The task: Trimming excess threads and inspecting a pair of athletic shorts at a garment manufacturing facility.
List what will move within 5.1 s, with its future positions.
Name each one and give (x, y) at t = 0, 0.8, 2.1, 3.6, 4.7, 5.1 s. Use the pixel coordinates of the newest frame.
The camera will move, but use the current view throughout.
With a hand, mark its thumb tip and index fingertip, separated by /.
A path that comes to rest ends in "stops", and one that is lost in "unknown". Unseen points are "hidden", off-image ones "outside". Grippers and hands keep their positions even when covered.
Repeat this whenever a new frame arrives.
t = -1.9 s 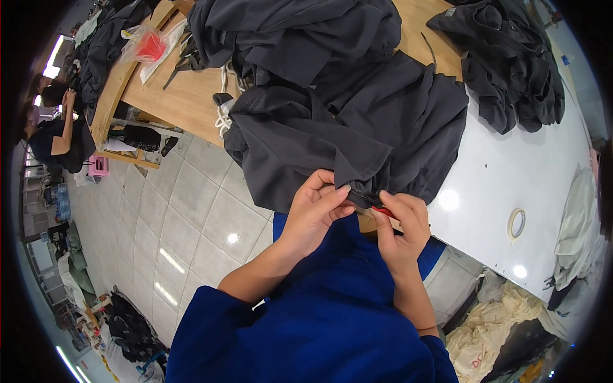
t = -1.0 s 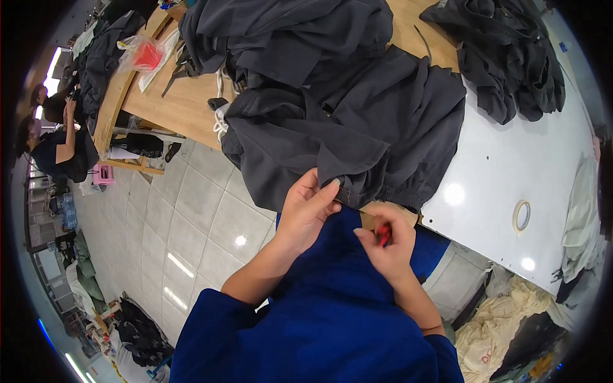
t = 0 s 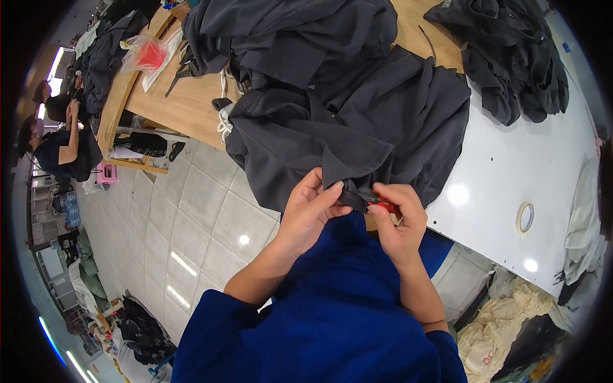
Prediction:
red-handled thread snips: (383, 205) (382, 223) (380, 206) (371, 214) (377, 226) (394, 223)
left hand: (337, 184)/(340, 176) (291, 166)/(325, 157) (300, 176)/(335, 172) (295, 176)/(332, 172) (312, 183)/(318, 170) (337, 199)/(344, 179)
right hand: (363, 209)/(374, 190) (358, 230)/(379, 195) (367, 214)/(373, 194) (364, 217)/(371, 199) (364, 210)/(364, 196) (379, 207)/(380, 208)

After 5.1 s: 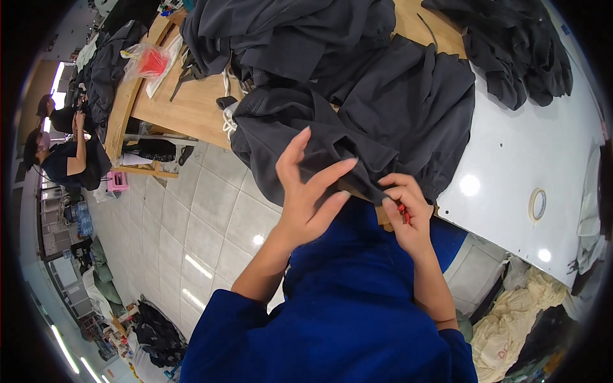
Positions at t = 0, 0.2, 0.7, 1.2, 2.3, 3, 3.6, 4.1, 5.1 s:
red-handled thread snips: (404, 214) (416, 213) (409, 200) (384, 203) (379, 206) (376, 201) (379, 203) stops
left hand: (344, 191)/(350, 170) (343, 177)/(343, 162) (343, 165)/(347, 167) (355, 177)/(350, 162) (351, 173)/(346, 158) (353, 166)/(347, 151) (355, 171)/(348, 153) unknown
right hand: (388, 198)/(389, 199) (391, 205)/(388, 208) (391, 202)/(400, 180) (376, 203)/(382, 184) (373, 210)/(380, 192) (374, 207)/(381, 188) unknown

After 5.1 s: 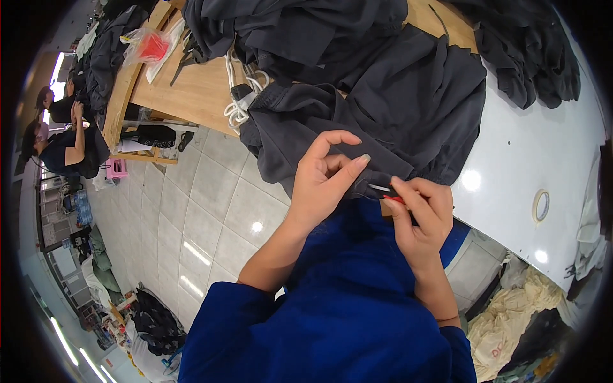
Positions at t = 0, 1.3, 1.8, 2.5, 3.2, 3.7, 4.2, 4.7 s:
dark gray athletic shorts: (322, 128) (330, 150) (336, 124) (349, 104) (339, 113) stops
red-handled thread snips: (391, 194) (435, 192) (424, 210) (431, 178) (411, 201) (398, 175) (398, 226) (391, 180)
left hand: (364, 161)/(356, 142) (263, 170)/(272, 163) (272, 82)/(271, 56) (338, 133)/(348, 125) (327, 147)/(323, 138) (357, 163)/(383, 172) (339, 161)/(330, 141) (345, 167)/(333, 145)
right hand: (388, 200)/(395, 183) (417, 176)/(413, 172) (408, 190)/(421, 159) (411, 168)/(409, 149) (386, 192)/(388, 158) (384, 177)/(385, 163) (382, 239)/(379, 209) (386, 185)/(391, 165)

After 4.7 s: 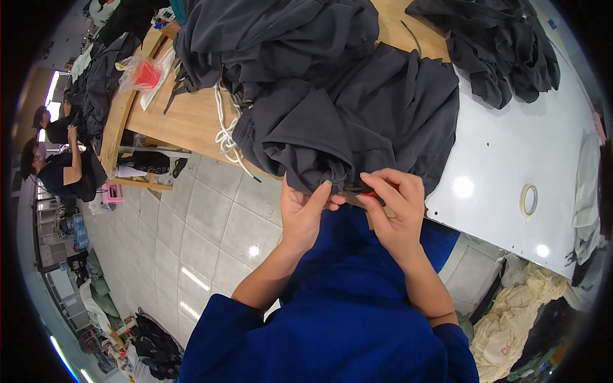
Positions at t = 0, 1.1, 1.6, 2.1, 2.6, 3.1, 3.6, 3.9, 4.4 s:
red-handled thread snips: (369, 192) (379, 184) (367, 187) (364, 187) (362, 186) (366, 187) (365, 184) (360, 185) (367, 196)
left hand: (326, 185)/(314, 165) (323, 182)/(319, 167) (332, 181)/(328, 164) (331, 179)/(334, 169) (332, 180)/(334, 170) (333, 179)/(336, 168) (329, 178)/(336, 172) (329, 179)/(337, 171) (317, 174)/(335, 171)
right hand: (365, 198)/(367, 179) (373, 191)/(375, 170) (368, 194)/(366, 173) (362, 192)/(365, 172) (363, 189)/(364, 175) (364, 191)/(366, 173) (365, 188)/(366, 175) (363, 190)/(363, 175) (355, 196)/(353, 170)

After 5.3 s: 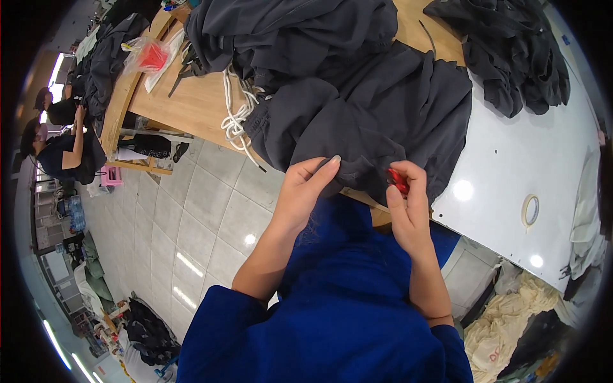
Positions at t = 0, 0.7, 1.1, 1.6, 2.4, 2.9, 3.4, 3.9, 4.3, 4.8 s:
dark gray athletic shorts: (328, 134) (327, 134) (328, 134) (328, 135) (327, 134) (326, 135) (326, 135) (325, 144) (324, 128) (389, 155)
red-handled thread snips: (397, 181) (379, 186) (382, 183) (380, 184) (374, 186) (395, 182) (371, 221) (391, 204) (422, 207) (436, 191)
left hand: (335, 160)/(348, 166) (341, 166)/(352, 171) (339, 164)/(350, 170) (340, 165)/(351, 170) (337, 164)/(350, 166) (337, 163)/(349, 166) (331, 163)/(344, 168) (243, 145)/(247, 136) (300, 134)/(281, 107) (363, 194)/(370, 185)
right hand: (386, 189)/(394, 166) (372, 189)/(378, 174) (376, 189)/(383, 177) (373, 189)/(380, 175) (370, 189)/(375, 176) (378, 190)/(388, 169) (349, 216)/(359, 171) (370, 198)/(374, 197) (397, 195)/(399, 166) (421, 189)/(426, 168)

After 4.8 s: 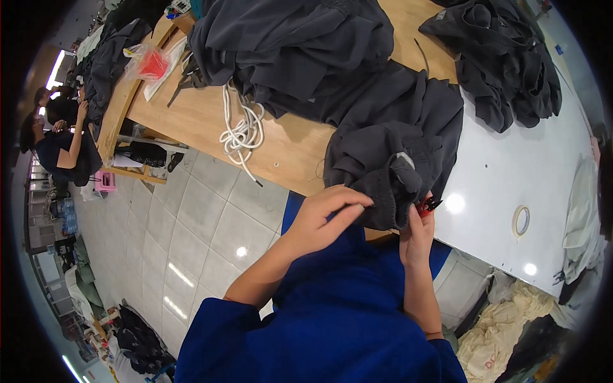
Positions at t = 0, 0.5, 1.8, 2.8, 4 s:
dark gray athletic shorts: (383, 172) (379, 181) (390, 179) (388, 189) (387, 178)
red-handled thread snips: (427, 206) (414, 222) (412, 230) (407, 228) (422, 268)
left hand: (357, 210)/(365, 201) (357, 210)/(348, 172) (375, 222)/(379, 181) (376, 232)/(385, 191) (382, 224)/(383, 190)
right hand: (413, 204)/(418, 184) (398, 216)/(411, 192) (396, 240)/(415, 219) (396, 232)/(412, 215) (386, 272)/(402, 248)

